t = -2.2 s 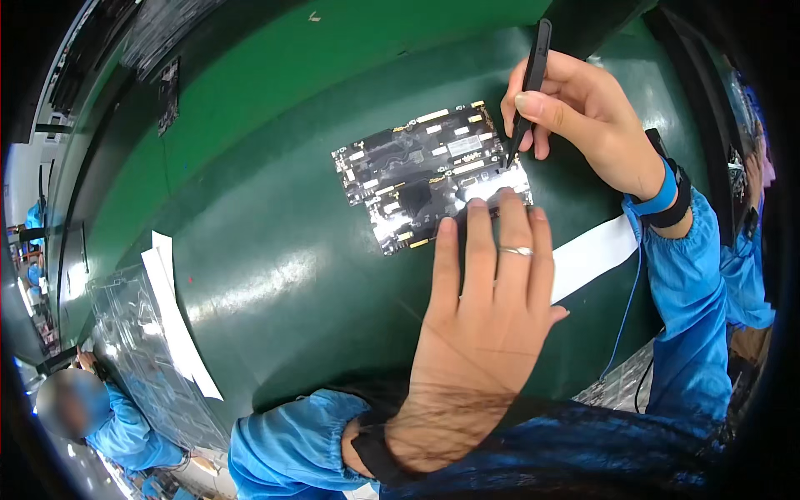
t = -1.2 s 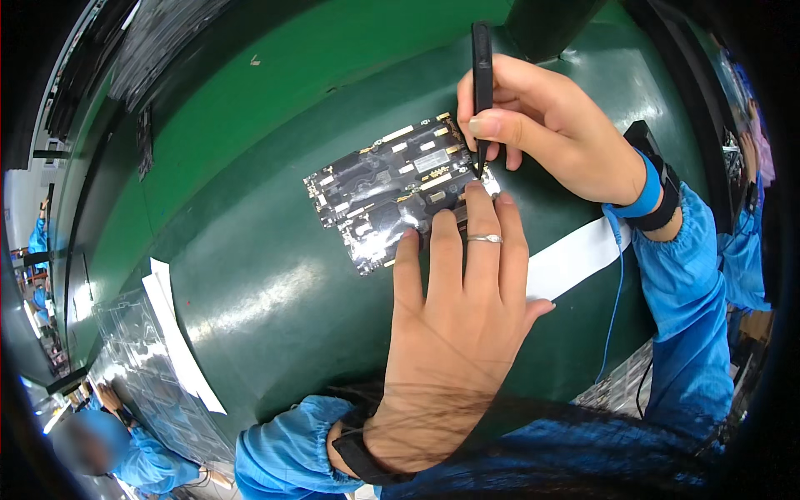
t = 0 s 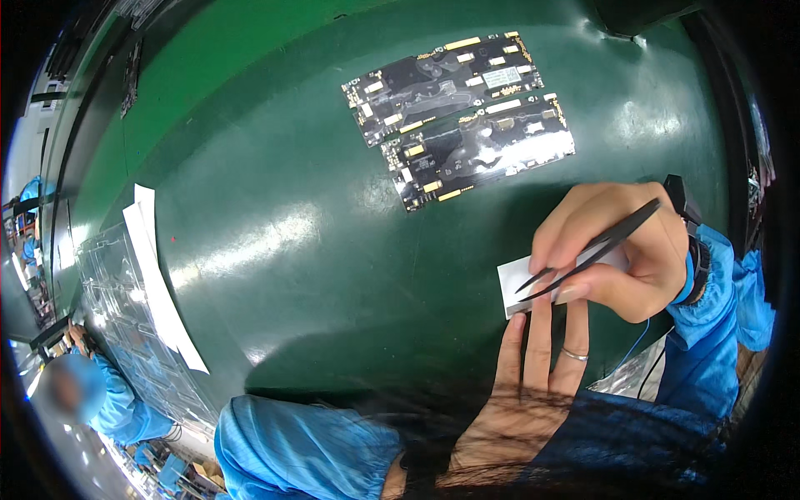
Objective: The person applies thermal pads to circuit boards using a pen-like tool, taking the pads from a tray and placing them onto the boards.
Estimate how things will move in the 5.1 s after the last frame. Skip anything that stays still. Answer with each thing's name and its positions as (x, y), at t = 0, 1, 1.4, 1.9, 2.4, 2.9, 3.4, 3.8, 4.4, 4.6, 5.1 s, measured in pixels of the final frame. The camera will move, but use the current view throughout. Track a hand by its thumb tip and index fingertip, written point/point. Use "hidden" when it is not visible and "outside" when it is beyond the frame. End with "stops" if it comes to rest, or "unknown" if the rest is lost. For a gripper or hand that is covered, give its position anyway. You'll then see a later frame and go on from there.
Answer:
black tweezers: (598, 246) (611, 125) (578, 53) (580, 54) (581, 46) hidden hidden (711, 85) (654, 180) (612, 194) (632, 186)
black circuit board: (480, 151) (480, 151) (480, 151) (480, 151) (480, 151) (504, 195) outside stops
black circuit board: (442, 84) (442, 84) (442, 84) (442, 84) (442, 84) (442, 84) (470, 73) (560, 140) stops
white pad backing strip: (550, 278) (572, 259) (605, 249) (605, 249) (605, 249) (605, 249) (605, 249) (605, 249) (577, 220) (557, 220) (565, 224)
left hand: (562, 342)/(561, 295) (580, 368)/(576, 318) (559, 296)/(541, 197) (558, 292)/(542, 192) (561, 290)/(556, 178) (479, 244)/(484, 162) (448, 170)/(435, 54) (561, 372)/(577, 300) (597, 343)/(614, 268) (597, 338)/(609, 272) (615, 342)/(626, 274)
right hand: (565, 288)/(562, 258) (600, 148)/(580, 122) (569, 66)/(556, 67) (570, 73)/(559, 71) (572, 74)/(560, 70) unknown

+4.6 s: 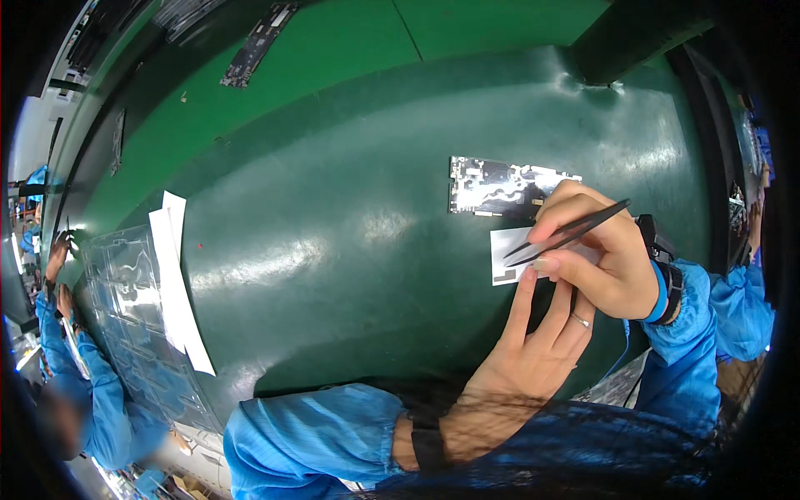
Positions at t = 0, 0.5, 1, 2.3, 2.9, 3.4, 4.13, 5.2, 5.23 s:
black tweezers: (571, 230) (592, 222) (611, 133) (597, 181) (587, 117) (582, 117) (612, 118) (616, 139) (616, 138)
white pad backing strip: (531, 254) (539, 257) (566, 250) (556, 253) (569, 249) (583, 252) stops
left hand: (569, 359)/(578, 299) (587, 362)/(595, 300) (591, 345)/(597, 291) (567, 357)/(553, 276) (555, 314)/(546, 240) (556, 302)/(538, 217) (555, 310)/(541, 216) (575, 308)/(571, 232) (576, 308)/(572, 231)
right hand: (551, 257)/(537, 239) (570, 250)/(562, 232) (603, 141)/(586, 134) (576, 205)/(567, 195) (576, 129)/(563, 129) (569, 135)/(556, 132) (598, 126)/(582, 121) (603, 156)/(590, 151) (603, 155)/(590, 150)

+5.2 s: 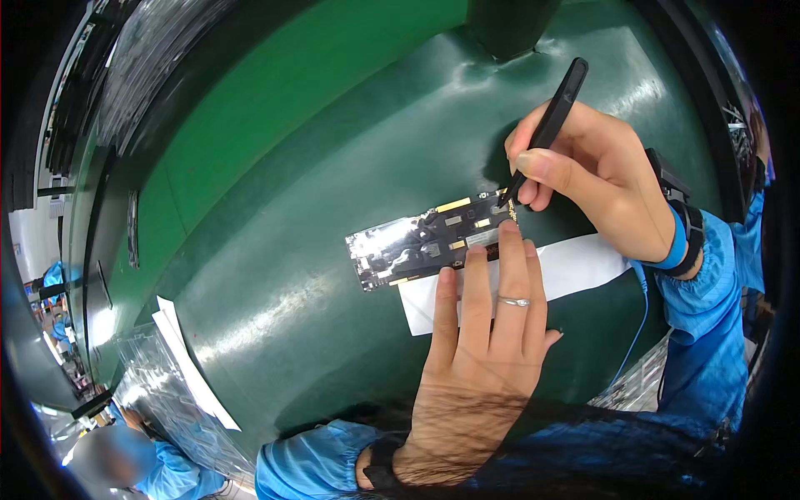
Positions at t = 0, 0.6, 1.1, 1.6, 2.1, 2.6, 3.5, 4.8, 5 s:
black tweezers: (548, 129) (572, 124) (523, 238) (556, 155) (548, 144) (544, 144) (574, 69) (509, 25) (512, 30)
black circuit board: (432, 239) (432, 241) (427, 237) (427, 237) (427, 237) (427, 237) (471, 231) hidden hidden
white pad backing strip: (546, 272) (546, 272) (492, 285) (500, 280) (506, 290) (506, 290) (506, 290) hidden hidden
left hand: (545, 331)/(519, 254) (561, 338)/(519, 240) (569, 357)/(559, 311) (565, 349)/(553, 298) (556, 347)/(525, 266) (555, 349)/(525, 268) (440, 233)/(430, 195) unknown
right hand: (531, 160)/(517, 155) (545, 165)/(525, 152) (509, 272)/(495, 251) (535, 192)/(519, 170) (530, 176)/(519, 161) (531, 176)/(520, 167) (560, 73)/(543, 75) (492, 28)/(487, 34) (496, 34)/(493, 40)

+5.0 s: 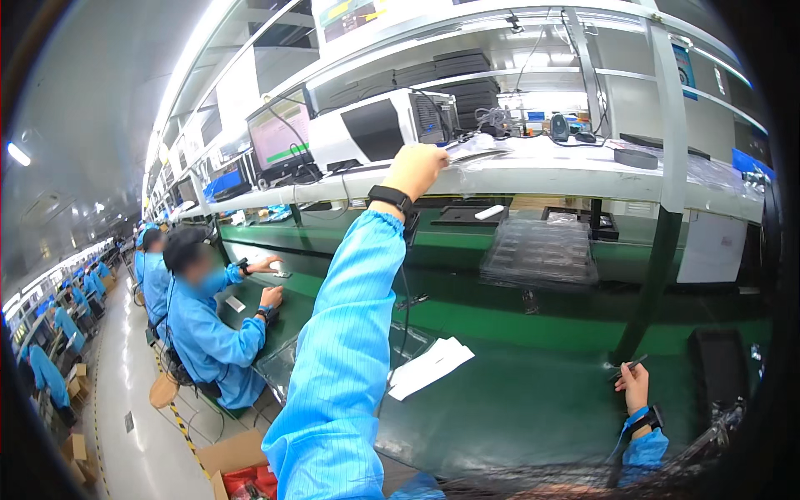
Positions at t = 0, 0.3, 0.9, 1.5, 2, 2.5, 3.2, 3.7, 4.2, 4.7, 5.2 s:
black tweezers: (631, 365) (636, 367) (592, 488) hidden hidden hidden hidden outside (512, 371) (571, 484) outside
strip of gray thermal pads: (466, 150) (472, 147) (594, 208) (560, 415) (560, 415) (560, 415) (560, 415) (560, 415) (560, 415) (560, 415) outside
clear plastic tray of circuit boards: hidden hidden hidden hidden hidden hidden outside (405, 426) (399, 381) (414, 391) (408, 384)
left hand: (444, 165)/(447, 158) (466, 153)/(458, 153) (562, 226)/(562, 226) (538, 484)/(563, 469) outside outside (499, 467)/(505, 467) (329, 416)/(338, 422) (320, 421)/(330, 426) (352, 445)/(349, 442) (444, 385)/(443, 367)
right hand: (625, 364)/(623, 368) (630, 364)/(628, 369) (601, 476)/(590, 476) unknown

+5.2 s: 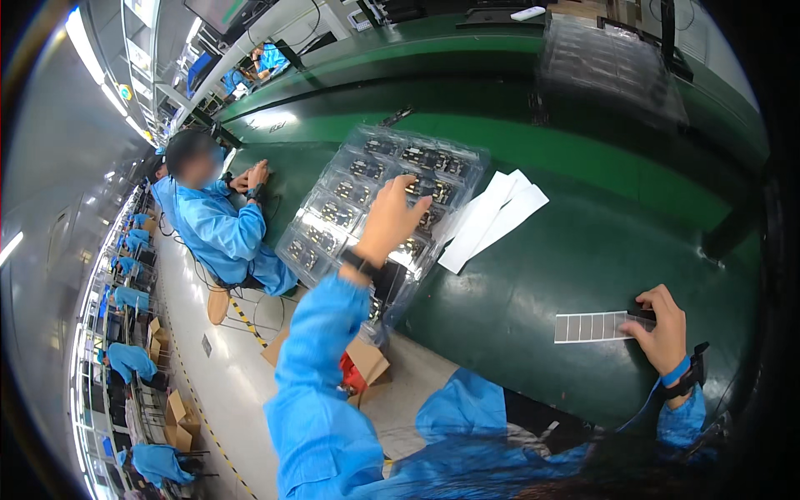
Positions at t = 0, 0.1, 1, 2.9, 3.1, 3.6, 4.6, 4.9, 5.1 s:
black tweezers: (641, 314) (659, 313) (681, 321) (628, 322) (631, 323) (634, 322) (641, 316) stops
strip of gray thermal pads: (605, 326) (611, 331) (616, 341) (616, 341) (616, 341) (616, 341) (622, 349) stops
black circuit board: hidden hidden (414, 213) (636, 243) (639, 251) (635, 252) (625, 251) stops
black circuit board: hidden hidden hidden (628, 269) (628, 269) (623, 278) stops
black circuit board: hidden hidden hidden (600, 299) (601, 302) (601, 304) (611, 314) stops
left hand: (425, 202)/(412, 180) (431, 185)/(424, 164) (406, 217)/(405, 202) (633, 249)/(639, 239) (639, 258)/(651, 248) (631, 263)/(646, 248) (585, 407)/(611, 360) (592, 385)/(606, 357) (592, 386)/(606, 360)
right hand: (628, 328)/(645, 304) (646, 316)/(655, 302) (685, 302)/(676, 300) (630, 330)/(628, 312) (637, 330)/(633, 309) (635, 329)/(636, 310) (629, 325)/(631, 312) stops

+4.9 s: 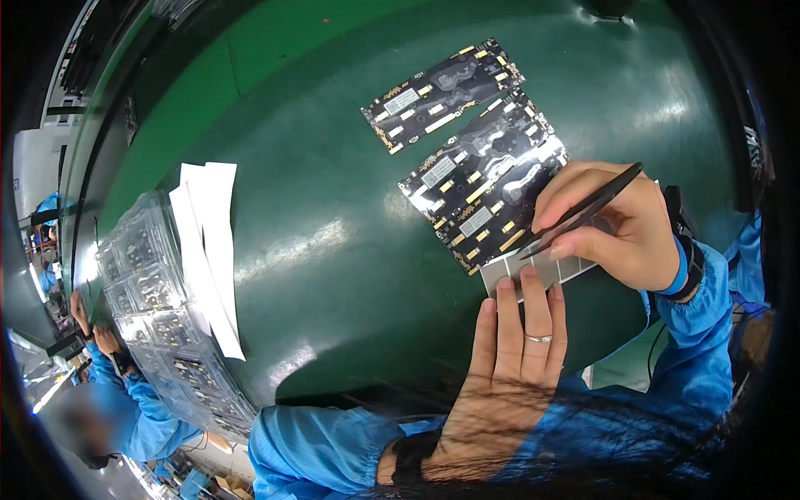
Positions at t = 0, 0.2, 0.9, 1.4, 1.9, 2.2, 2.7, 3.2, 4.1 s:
black tweezers: (581, 211) (581, 210) (561, 207) (519, 159) (495, 140) (492, 147) (489, 145) (531, 155) (555, 213)
strip of gray thermal pads: (562, 260) (570, 259) (564, 265) (570, 276) (567, 265) (567, 265) (567, 265) (567, 265) (552, 276)
left hand: (545, 352)/(547, 291) (547, 348)/(550, 289) (550, 350)/(543, 296) (555, 364)/(550, 304) (545, 340)/(513, 265) (546, 336)/(513, 263) unknown
right hand: (556, 246)/(547, 219) (556, 244)/(548, 220) (539, 245)/(529, 229) (501, 207)/(490, 191) (482, 188)/(474, 179) (480, 190)/(472, 185) (476, 192)/(471, 185) (504, 208)/(493, 178) (538, 264)/(531, 242)

